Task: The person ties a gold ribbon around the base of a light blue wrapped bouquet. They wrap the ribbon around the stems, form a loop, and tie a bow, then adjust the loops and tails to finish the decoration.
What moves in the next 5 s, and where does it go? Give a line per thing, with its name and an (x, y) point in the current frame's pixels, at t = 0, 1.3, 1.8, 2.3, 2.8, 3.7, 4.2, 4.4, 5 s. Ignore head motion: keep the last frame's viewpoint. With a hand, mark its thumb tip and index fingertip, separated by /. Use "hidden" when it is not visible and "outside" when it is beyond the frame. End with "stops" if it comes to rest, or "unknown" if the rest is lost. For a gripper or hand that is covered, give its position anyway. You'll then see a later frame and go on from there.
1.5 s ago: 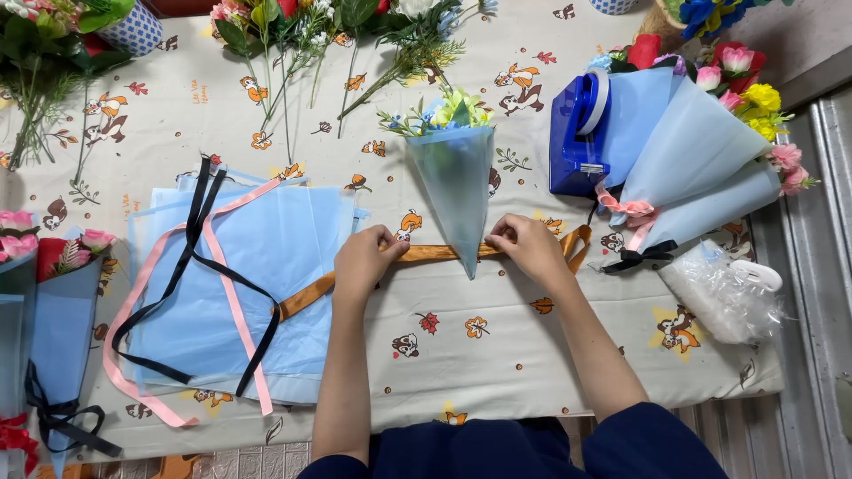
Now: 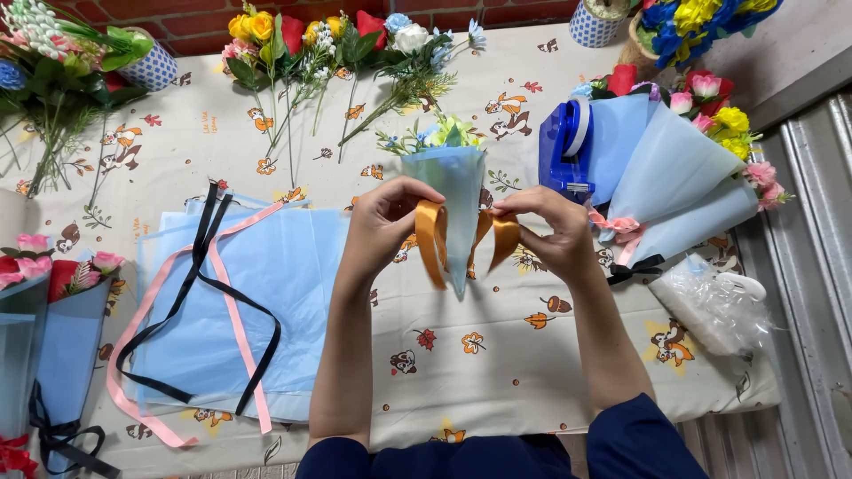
gold satin ribbon: (429, 239) (442, 215) (435, 269) (435, 268) (435, 270) (441, 261) stops
left hand: (437, 209)/(444, 197) (437, 151)/(453, 155) (385, 176)/(395, 187) (356, 244)/(364, 223) (439, 284)/(430, 265) (438, 261)/(432, 261) (437, 265)/(435, 263) (440, 266)/(438, 266) (428, 263)/(421, 267)
right hand: (500, 225)/(500, 204) (499, 179)/(497, 171) (543, 176)/(526, 184) (529, 243)/(531, 224) (474, 268)/(480, 261) (480, 249)/(480, 252) (471, 261)/(477, 258) (473, 263)/(482, 266) (483, 257)/(483, 260)

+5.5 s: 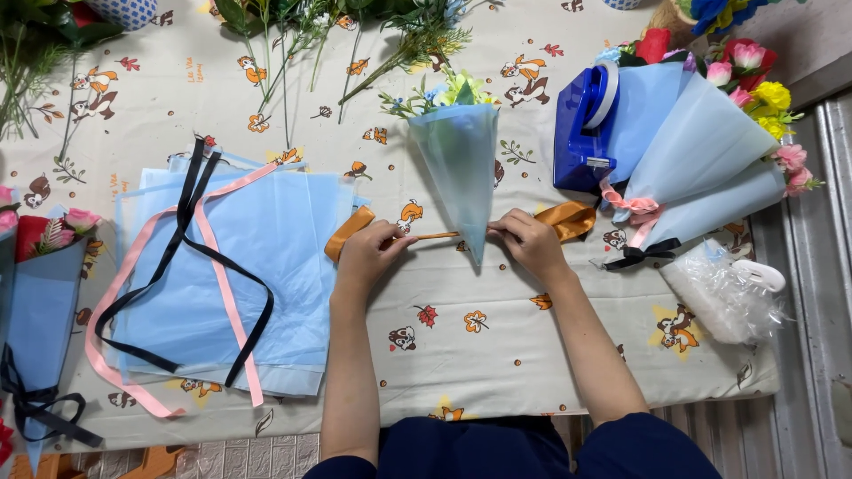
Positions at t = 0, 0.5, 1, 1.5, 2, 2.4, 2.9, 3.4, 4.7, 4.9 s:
gold satin ribbon: (443, 236) (449, 236) (454, 226) (451, 224) (465, 217) (467, 210) (480, 220) (463, 164) (443, 195) (442, 199)
left hand: (415, 239)/(402, 244) (409, 238)/(403, 237) (424, 212)/(431, 205) (448, 218)/(466, 204) (459, 197)/(463, 181) (464, 186)/(469, 154) (436, 175)/(430, 154) (457, 197)/(453, 156) (417, 149)/(469, 202) (425, 154)/(468, 217)
right hand: (492, 228)/(492, 231) (515, 228)/(512, 227) (533, 209)/(526, 204) (509, 206)/(484, 208) (489, 194)/(491, 196) (500, 185)/(503, 174) (508, 180)/(498, 177) (497, 185)/(482, 187) (481, 218)/(474, 166) (482, 214)/(469, 191)

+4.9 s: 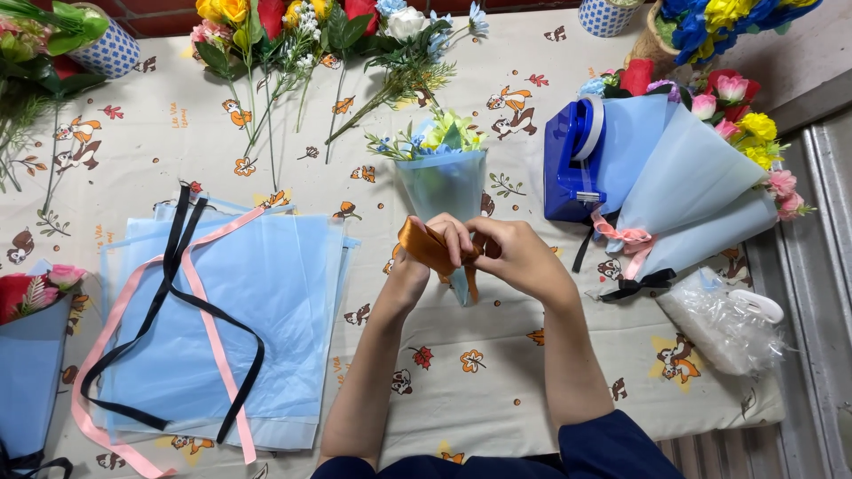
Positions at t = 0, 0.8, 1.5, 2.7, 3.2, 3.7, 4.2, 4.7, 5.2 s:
gold satin ribbon: (433, 250) (462, 231) (473, 258) (470, 249) (469, 249) (465, 247) (468, 258) stops
light blue wrapped bouquet with pale yellow and blue flowers: (445, 188) (445, 188) (452, 184) (454, 170) (457, 166) (464, 161) (460, 170) (450, 175) (450, 175)
left hand: (412, 214)/(460, 272) (392, 202)/(397, 254) (391, 213)/(387, 258) (356, 210)/(368, 250) (359, 211)/(378, 251) (340, 214)/(362, 251) (370, 215)/(384, 251) (374, 215)/(388, 252) (377, 212)/(390, 250)
right hand: (475, 260)/(461, 236) (511, 188)/(495, 179) (529, 196)/(509, 191) (572, 183)/(552, 178) (593, 181)/(573, 176) (600, 181)/(577, 178) (542, 217)/(526, 212) (518, 235)/(513, 219) (488, 234)/(490, 232)

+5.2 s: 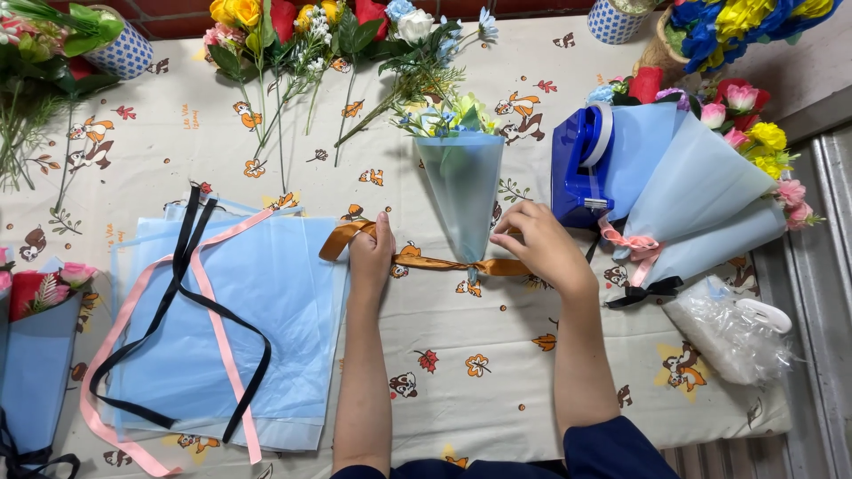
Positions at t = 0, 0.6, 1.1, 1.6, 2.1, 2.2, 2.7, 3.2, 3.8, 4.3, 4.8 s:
gold satin ribbon: (473, 266) (463, 266) (462, 264) (463, 265) (474, 251) (475, 250) (472, 248) (471, 259) stops
light blue wrapped bouquet with pale yellow and blue flowers: (461, 178) (461, 178) (461, 178) (454, 177) (454, 169) (456, 167) (454, 162) (457, 170) stops
left hand: (384, 214)/(396, 252) (414, 243)/(406, 241) (383, 224)/(381, 219) (462, 277)/(453, 261) (469, 253)/(468, 254) (473, 252)/(471, 255) (468, 249)/(467, 258) (464, 261)/(463, 260) stops
right hand: (495, 238)/(497, 236) (475, 267)/(488, 270) (479, 263)/(486, 271) (482, 254)/(491, 263) (481, 251)/(492, 254) (482, 246)/(494, 253) (474, 244)/(487, 249) (480, 257)/(473, 259) (481, 266)/(475, 271) stops

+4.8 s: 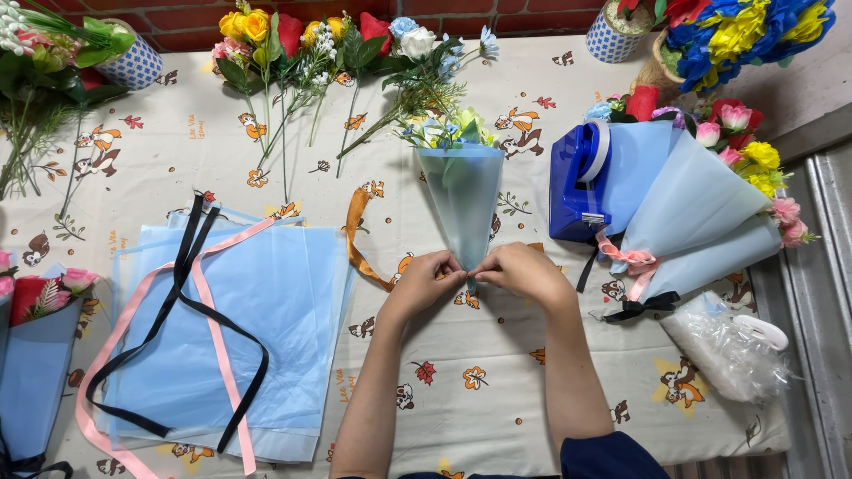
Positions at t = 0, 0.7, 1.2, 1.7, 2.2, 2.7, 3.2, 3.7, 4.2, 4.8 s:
left hand: (463, 277)/(460, 277) (463, 278)/(460, 278) (463, 284)/(462, 280) (465, 279)/(460, 283) (465, 280)/(458, 286) (463, 285)/(459, 287) (463, 286)/(459, 289) (462, 287)/(460, 290) (445, 283)/(445, 284) (439, 297)/(437, 293)
right hand: (480, 276)/(476, 282) (481, 277)/(474, 280) (483, 276)/(474, 277) (491, 275)/(495, 278) (490, 270)/(492, 276) (479, 274)/(471, 267) (477, 283)/(472, 285) stops

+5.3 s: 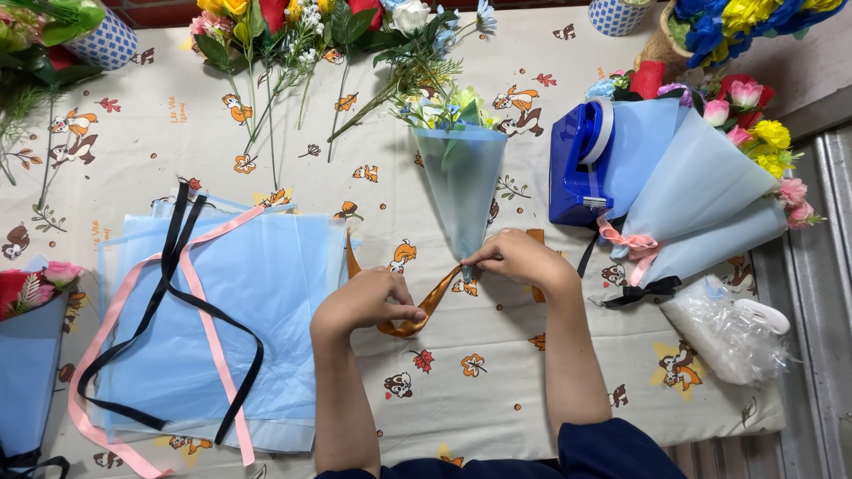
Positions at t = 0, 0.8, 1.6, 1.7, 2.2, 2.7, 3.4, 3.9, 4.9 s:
gold satin ribbon: (447, 279) (451, 274) (452, 272) (456, 267) (470, 257) (465, 242) (470, 236) (474, 240) (466, 239)
left hand: (420, 315)/(415, 322) (439, 294)/(433, 286) (441, 285)/(448, 275) (449, 273)/(456, 264) (471, 259)/(468, 258) (457, 238)/(463, 232) (466, 243)/(470, 223) (467, 241)/(473, 221) (454, 236)/(463, 237)
right hand: (480, 265)/(465, 267) (480, 264)/(465, 266) (481, 265)/(466, 267) (479, 263)/(466, 266) (483, 264)/(475, 267) (480, 265)/(470, 264) (483, 265)/(472, 266) (490, 242)/(482, 229) (471, 222)/(466, 219)

